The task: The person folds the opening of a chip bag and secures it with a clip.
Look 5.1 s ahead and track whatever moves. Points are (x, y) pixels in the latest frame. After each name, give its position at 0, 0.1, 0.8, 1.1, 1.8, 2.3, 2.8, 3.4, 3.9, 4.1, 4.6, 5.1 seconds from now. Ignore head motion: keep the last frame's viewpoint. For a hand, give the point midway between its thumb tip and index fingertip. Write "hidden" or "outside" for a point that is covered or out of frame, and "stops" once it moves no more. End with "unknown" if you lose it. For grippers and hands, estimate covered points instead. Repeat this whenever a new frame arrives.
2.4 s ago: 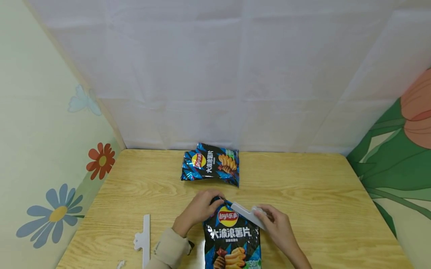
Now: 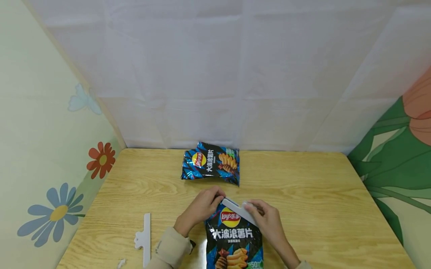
blue and black Lay's chip bag: (234, 239) (234, 239) (233, 239) (234, 239) (234, 239) (234, 239) (237, 238) (249, 232) (259, 227) (264, 225) (272, 223) (274, 222)
white bag clip: (245, 212) (245, 212) (245, 212) (245, 212) (246, 212) (247, 211) (250, 211) (262, 207) (273, 204) (277, 203) (287, 202) (288, 201)
left hand: (231, 198) (231, 198) (232, 199) (232, 199) (232, 199) (233, 199) (229, 193) (223, 186) (213, 181) (210, 180) (203, 181) (193, 179)
right hand: (253, 205) (252, 204) (252, 205) (253, 205) (253, 207) (253, 208) (257, 207) (271, 202) (282, 199) (286, 198) (296, 196) (298, 196)

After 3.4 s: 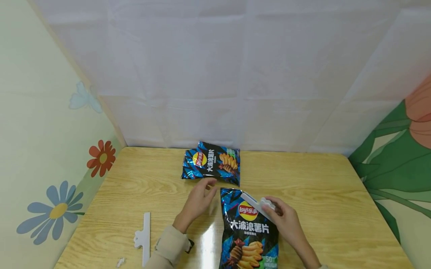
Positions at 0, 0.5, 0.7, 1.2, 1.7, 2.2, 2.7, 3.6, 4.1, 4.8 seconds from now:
blue and black Lay's chip bag: (249, 232) (260, 228) (264, 226) (272, 223) (274, 222) (278, 221) (284, 215) (293, 208) (297, 203) (297, 203)
white bag clip: (263, 208) (273, 205) (277, 204) (287, 203) (289, 202) (292, 199) (297, 194) (303, 186) (307, 183) (306, 183)
blue and black Lay's chip bag: (213, 162) (213, 162) (213, 162) (213, 162) (213, 162) (213, 162) (213, 162) (213, 161) (214, 162) (210, 171)
left hand: (223, 186) (213, 181) (210, 180) (204, 181) (193, 179) (191, 175) (193, 172) (193, 171) (193, 171) (189, 177)
right hand: (271, 202) (282, 199) (287, 198) (296, 197) (298, 197) (302, 193) (307, 188) (313, 179) (318, 175) (318, 175)

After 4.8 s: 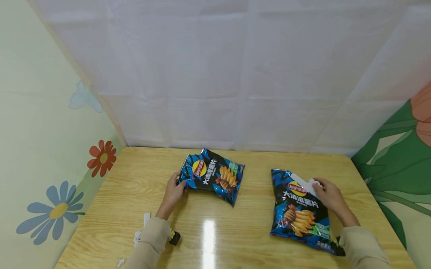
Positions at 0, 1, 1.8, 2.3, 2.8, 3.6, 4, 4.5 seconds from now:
blue and black Lay's chip bag: (213, 174) (215, 189) (219, 202) (222, 209) (224, 215) (227, 221) (229, 223) (230, 223)
left hand: (191, 179) (192, 185) (196, 188) (199, 191) (202, 195) (206, 199) (208, 199) (210, 198)
right hand: (323, 180) (323, 184) (300, 186) (288, 191) (280, 193) (266, 199) (257, 203) (253, 203)

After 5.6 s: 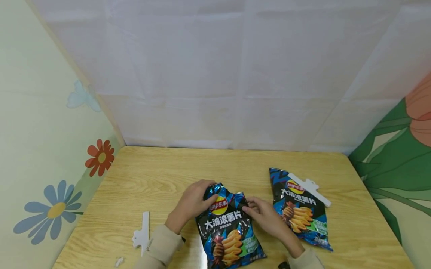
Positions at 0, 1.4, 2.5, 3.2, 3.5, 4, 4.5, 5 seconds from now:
blue and black Lay's chip bag: (226, 225) (224, 233) (226, 234) (226, 235) stops
left hand: (224, 191) (225, 200) (228, 199) (227, 203) stops
right hand: (250, 206) (249, 214) (246, 214) (246, 215) (244, 215) (238, 212) stops

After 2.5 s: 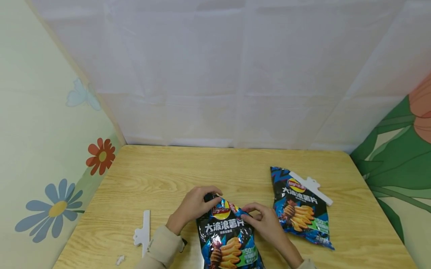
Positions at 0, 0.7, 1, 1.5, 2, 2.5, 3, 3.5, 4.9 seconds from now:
left hand: (229, 198) (227, 201) (228, 202) (230, 203) (230, 204) (229, 202) (227, 201) (218, 198) (183, 210)

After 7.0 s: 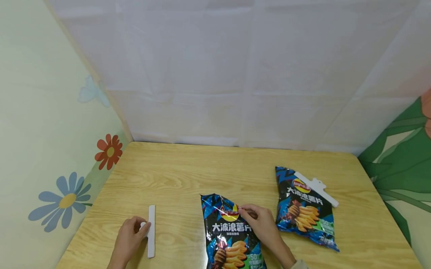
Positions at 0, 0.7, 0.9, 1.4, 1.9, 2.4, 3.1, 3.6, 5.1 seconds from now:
white bag clip: (149, 231) (153, 223) (154, 220) (160, 213) (168, 204) (176, 198) (185, 193) (193, 191) (206, 197)
left hand: (152, 226) (160, 215) (163, 212) (170, 208) (178, 201) (187, 197) (196, 192) (205, 191) (220, 199)

